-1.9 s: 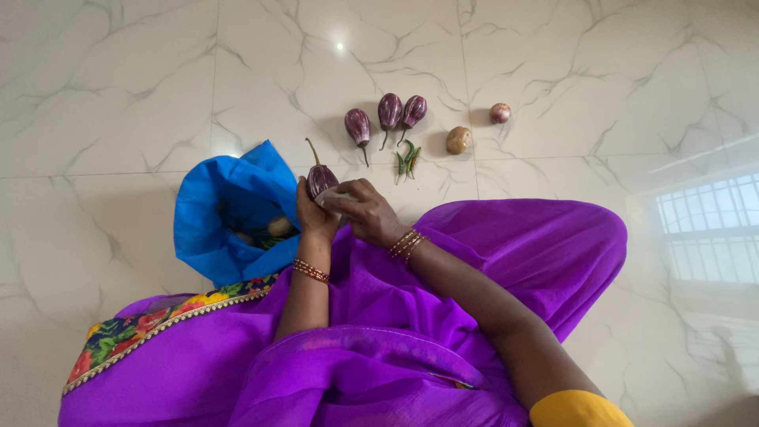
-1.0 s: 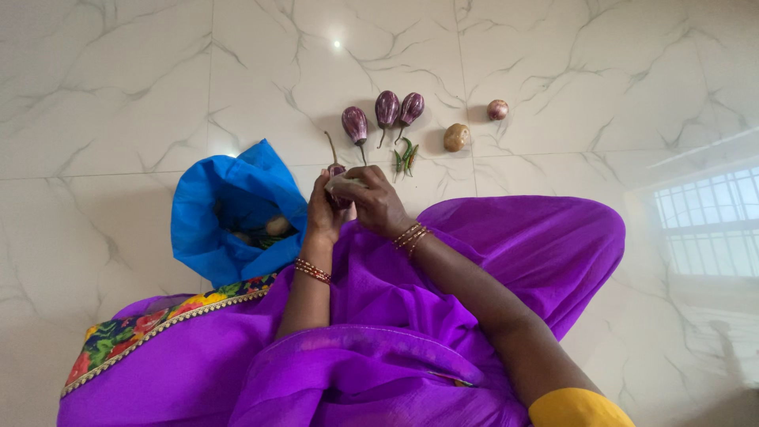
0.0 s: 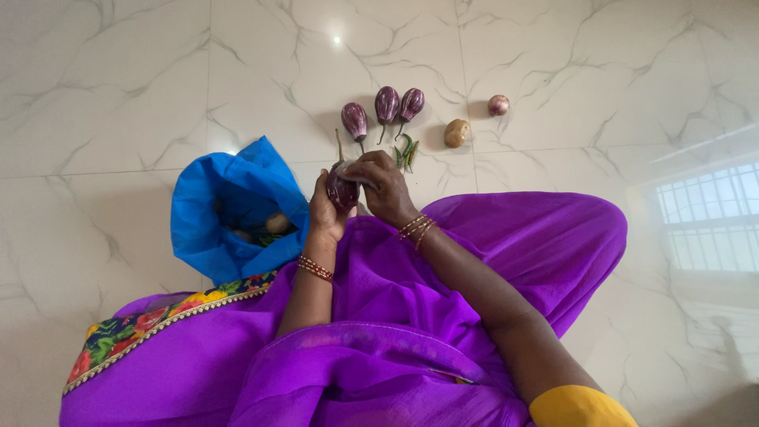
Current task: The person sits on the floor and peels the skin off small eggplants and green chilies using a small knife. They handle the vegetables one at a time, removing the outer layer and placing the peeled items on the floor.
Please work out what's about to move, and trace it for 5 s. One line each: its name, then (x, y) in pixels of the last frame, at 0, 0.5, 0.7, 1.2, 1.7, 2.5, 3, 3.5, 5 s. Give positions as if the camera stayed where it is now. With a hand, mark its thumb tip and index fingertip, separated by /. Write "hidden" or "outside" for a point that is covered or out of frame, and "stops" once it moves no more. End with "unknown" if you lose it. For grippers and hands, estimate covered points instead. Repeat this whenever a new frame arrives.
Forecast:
small purple eggplant: (343, 186) (315, 177) (320, 176) (342, 187) (336, 183) (332, 182) (327, 182) (327, 183) (313, 182)
small whitish cloth wipe: (347, 172) (329, 191) (333, 186) (349, 171) (349, 163) (349, 166) (345, 170) (338, 183) (325, 209)
left hand: (321, 172)/(341, 167) (294, 173)/(317, 167) (299, 169)/(322, 164) (323, 170)/(341, 168) (317, 167)/(334, 166) (313, 166)/(331, 163) (307, 167)/(325, 165) (309, 170)/(326, 169) (294, 174)/(314, 174)
right hand: (361, 178)/(347, 173) (346, 205)/(324, 198) (349, 195)/(334, 190) (361, 180)/(347, 170) (355, 176)/(348, 151) (358, 181)/(350, 157) (356, 187)/(345, 160) (356, 189)/(337, 173) (341, 208)/(320, 202)

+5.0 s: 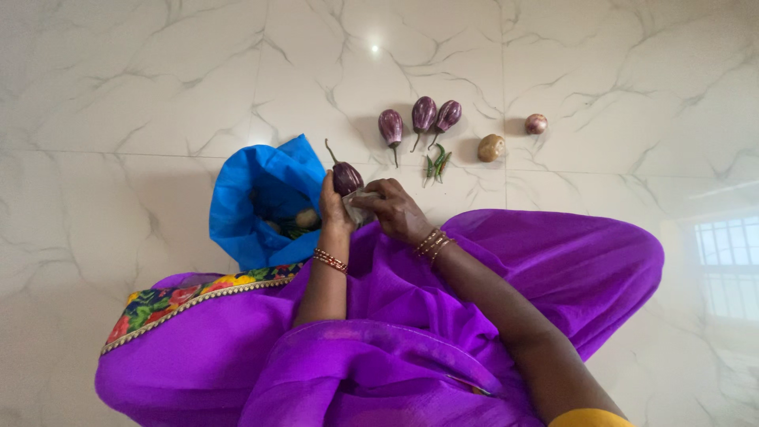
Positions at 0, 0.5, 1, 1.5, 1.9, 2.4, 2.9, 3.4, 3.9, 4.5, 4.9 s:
small purple eggplant: (346, 180) (367, 183) (367, 184) (367, 181) (371, 184) (369, 181) (361, 176) (380, 188) (351, 174) (368, 186) (363, 182)
small whitish cloth wipe: (358, 206) (377, 186) (375, 187) (377, 185) (379, 183) (378, 184) (371, 189) (388, 173) (364, 196) (381, 176) (377, 178)
left hand: (329, 170)/(347, 172) (350, 170)/(368, 170) (351, 170)/(366, 170) (353, 167)/(365, 166) (360, 169)/(370, 167) (357, 167)/(367, 162) (344, 167)/(359, 168) (363, 168)/(379, 169) (332, 166)/(356, 167) (352, 166)/(374, 168) (344, 168)/(367, 166)
right hand: (373, 207)/(354, 199) (394, 188)/(378, 175) (390, 190)/(375, 177) (393, 189)/(376, 176) (396, 186)/(378, 175) (395, 188)/(377, 176) (386, 193)/(369, 179) (403, 179)/(387, 163) (382, 201)/(363, 187) (400, 181)/(381, 165) (397, 186)/(377, 168)

